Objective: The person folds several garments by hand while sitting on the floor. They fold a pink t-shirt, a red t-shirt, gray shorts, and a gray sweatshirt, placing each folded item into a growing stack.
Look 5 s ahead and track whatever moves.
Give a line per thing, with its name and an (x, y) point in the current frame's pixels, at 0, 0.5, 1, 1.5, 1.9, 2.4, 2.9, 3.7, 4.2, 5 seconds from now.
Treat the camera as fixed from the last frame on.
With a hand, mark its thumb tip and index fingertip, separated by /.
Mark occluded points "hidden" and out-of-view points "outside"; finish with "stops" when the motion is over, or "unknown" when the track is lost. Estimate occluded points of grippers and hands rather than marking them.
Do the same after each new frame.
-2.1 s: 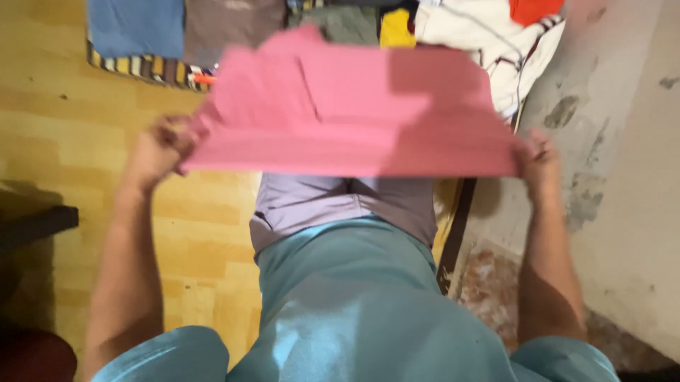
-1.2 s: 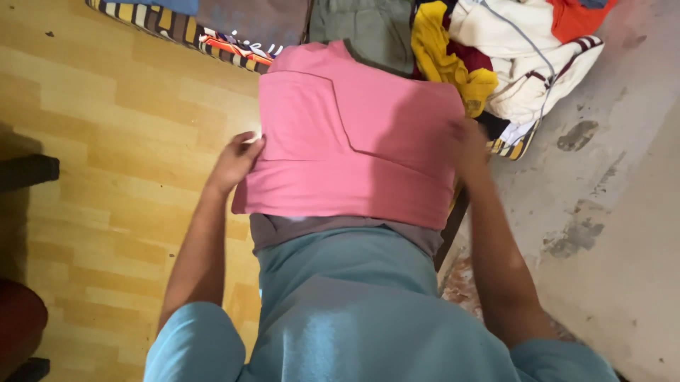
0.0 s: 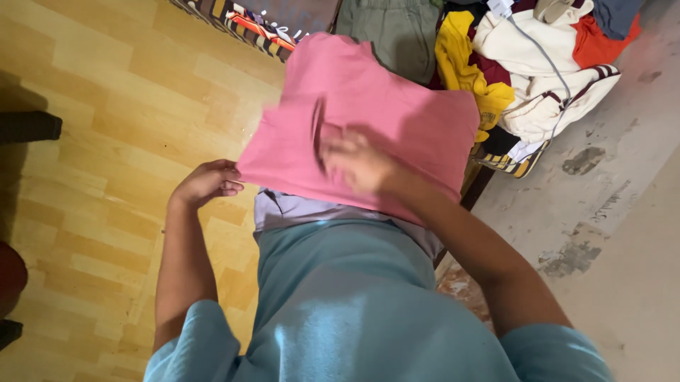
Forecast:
pink t-shirt: (361, 133) (367, 145) (368, 151) (369, 164) (371, 162) (372, 159) (377, 155) (375, 154) (378, 146) (384, 143)
left hand: (231, 177)/(236, 169) (299, 58)/(298, 60) (282, 106)/(286, 90) (351, 114)/(349, 102) (338, 108)/(333, 106) (350, 110)/(354, 106) (349, 97)/(347, 90) (325, 60)/(323, 56) (337, 34)/(330, 23) (256, 53)/(255, 56)
right hand: (348, 168)/(332, 166) (369, 71)/(373, 48) (363, 136)/(360, 133) (371, 115)/(379, 110) (381, 106)/(392, 99) (389, 108)/(386, 98) (392, 92)/(393, 92) (399, 108)/(392, 100) unknown

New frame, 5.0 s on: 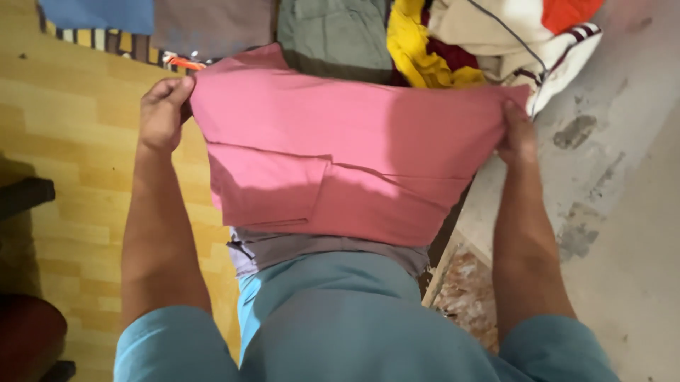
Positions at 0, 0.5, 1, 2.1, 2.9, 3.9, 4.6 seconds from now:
pink t-shirt: (351, 149) (335, 146) (347, 149) (343, 178) (338, 181) (337, 154) (347, 173)
left hand: (188, 81)/(189, 84) (165, 105)/(177, 87) (201, 188)/(209, 189) (173, 214)/(173, 213) (169, 192)/(173, 192) (165, 176)/(170, 176) (175, 183)/(173, 193)
right hand: (507, 106)/(502, 99) (470, 147)/(474, 138) (451, 198)/(442, 187) (492, 211)/(475, 200) (487, 227)/(471, 212) (524, 202)/(516, 200) (518, 230)/(520, 233)

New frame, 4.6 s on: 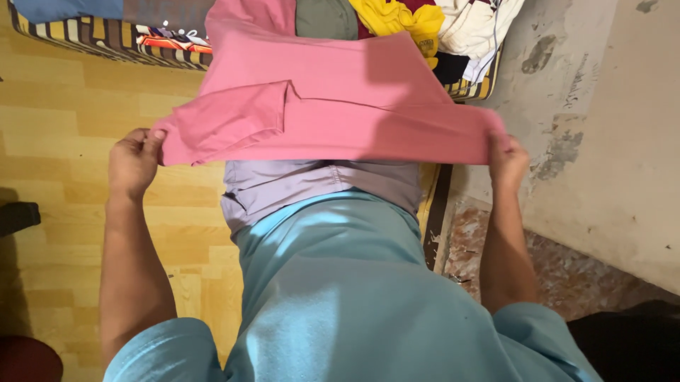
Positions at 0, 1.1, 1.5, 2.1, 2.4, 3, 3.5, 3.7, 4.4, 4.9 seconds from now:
pink t-shirt: (324, 101) (280, 89) (290, 94) (298, 95) (305, 97) (310, 118) (316, 139) (319, 126) (319, 106) (312, 124)
left hand: (164, 132)/(163, 146) (160, 121)/(165, 136) (160, 148)/(168, 148) (194, 99)/(193, 96) (209, 120)/(186, 102) (201, 52)/(206, 66) (223, 57)/(210, 71) (218, 40)/(219, 51) (207, 9)/(212, 9) (190, 104)/(194, 105)
right hand: (493, 134)/(497, 140) (250, 67)/(245, 62) (245, 147)/(224, 129) (288, 115)/(282, 106) (282, 141)/(278, 124) (413, 59)/(403, 46) (414, 84)/(409, 77) (433, 73)/(430, 71) (450, 72)/(459, 66) (437, 140)/(442, 138)

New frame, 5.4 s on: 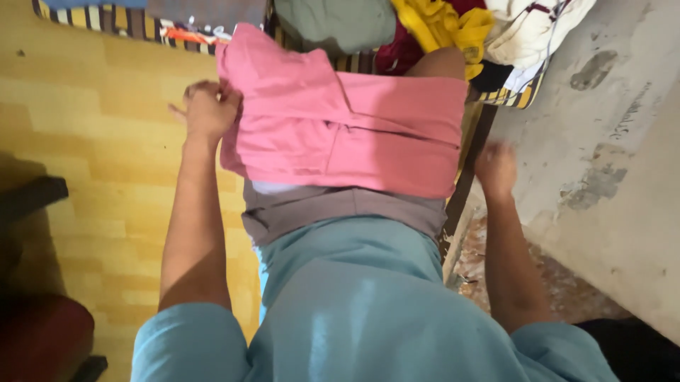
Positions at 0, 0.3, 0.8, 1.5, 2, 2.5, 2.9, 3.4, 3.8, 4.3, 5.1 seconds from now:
pink t-shirt: (340, 125) (343, 114) (318, 107) (322, 112) (346, 131) (322, 125) (331, 129) (341, 130) (332, 133) (423, 126) (352, 128)
left hand: (239, 95)/(231, 98) (234, 62)/(226, 66) (197, 70)/(190, 57) (211, 38)/(215, 33) (273, 69)/(255, 51) (389, 148)/(398, 127) (392, 145)/(400, 130) (379, 148)/(406, 127) (396, 156)/(402, 132) (433, 190)/(449, 162) (388, 97)/(421, 103)
right hand: (482, 151)/(488, 145) (338, 69)/(343, 57) (303, 119)/(296, 104) (287, 61)/(280, 52) (423, 116)/(425, 96) (423, 142)/(412, 145) (460, 145)/(471, 139) (487, 148)/(488, 141) (437, 142)/(415, 142) (596, 120)/(584, 99) (449, 147)/(460, 121)

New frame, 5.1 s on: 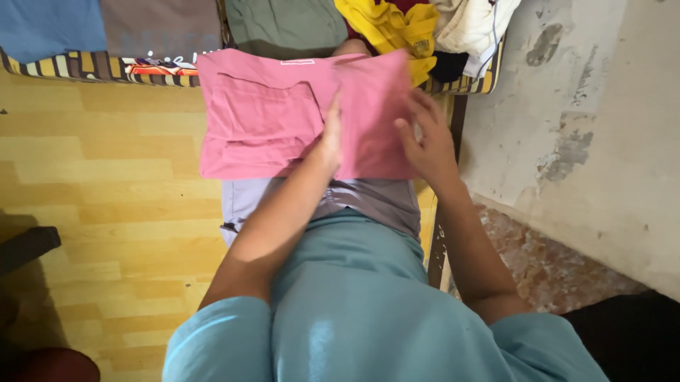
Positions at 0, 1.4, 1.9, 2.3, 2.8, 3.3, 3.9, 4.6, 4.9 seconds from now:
pink t-shirt: (308, 117) (246, 102) (234, 108) (178, 51) (255, 117) (276, 19) outside outside outside
left hand: (341, 85)/(375, 86) (150, 62)/(206, 48) (205, 109)/(202, 96) (208, 69)/(238, 69) (216, 92)/(260, 79) (247, 49)/(242, 34) outside (298, 32)/(300, 30) outside
right hand: (398, 120)/(404, 94) (279, 102)/(282, 77) (279, 99)/(273, 101) (239, 130)/(197, 107) (324, 106)/(321, 98) (334, 41)/(334, 34) outside outside outside

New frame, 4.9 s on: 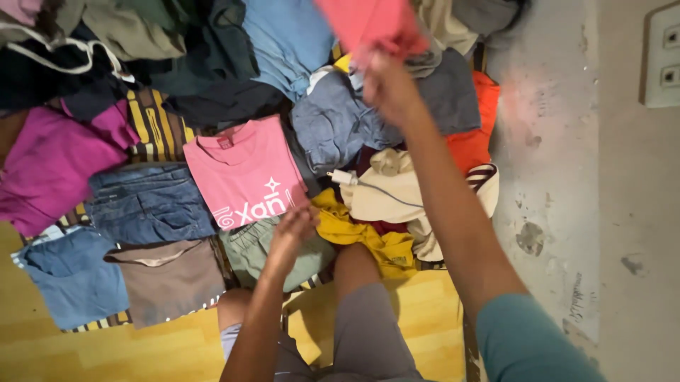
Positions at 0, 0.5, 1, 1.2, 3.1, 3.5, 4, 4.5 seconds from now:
coral red shorts: (372, 23) (375, 269) outside outside hidden outside outside outside
left hand: (303, 212)/(307, 204) (341, 282)/(336, 274) (242, 378)/(221, 327) outside unknown
right hand: (378, 65)/(366, 70) (377, 243)/(370, 225) (394, 301)/(365, 281) (481, 332)/(470, 285) unknown

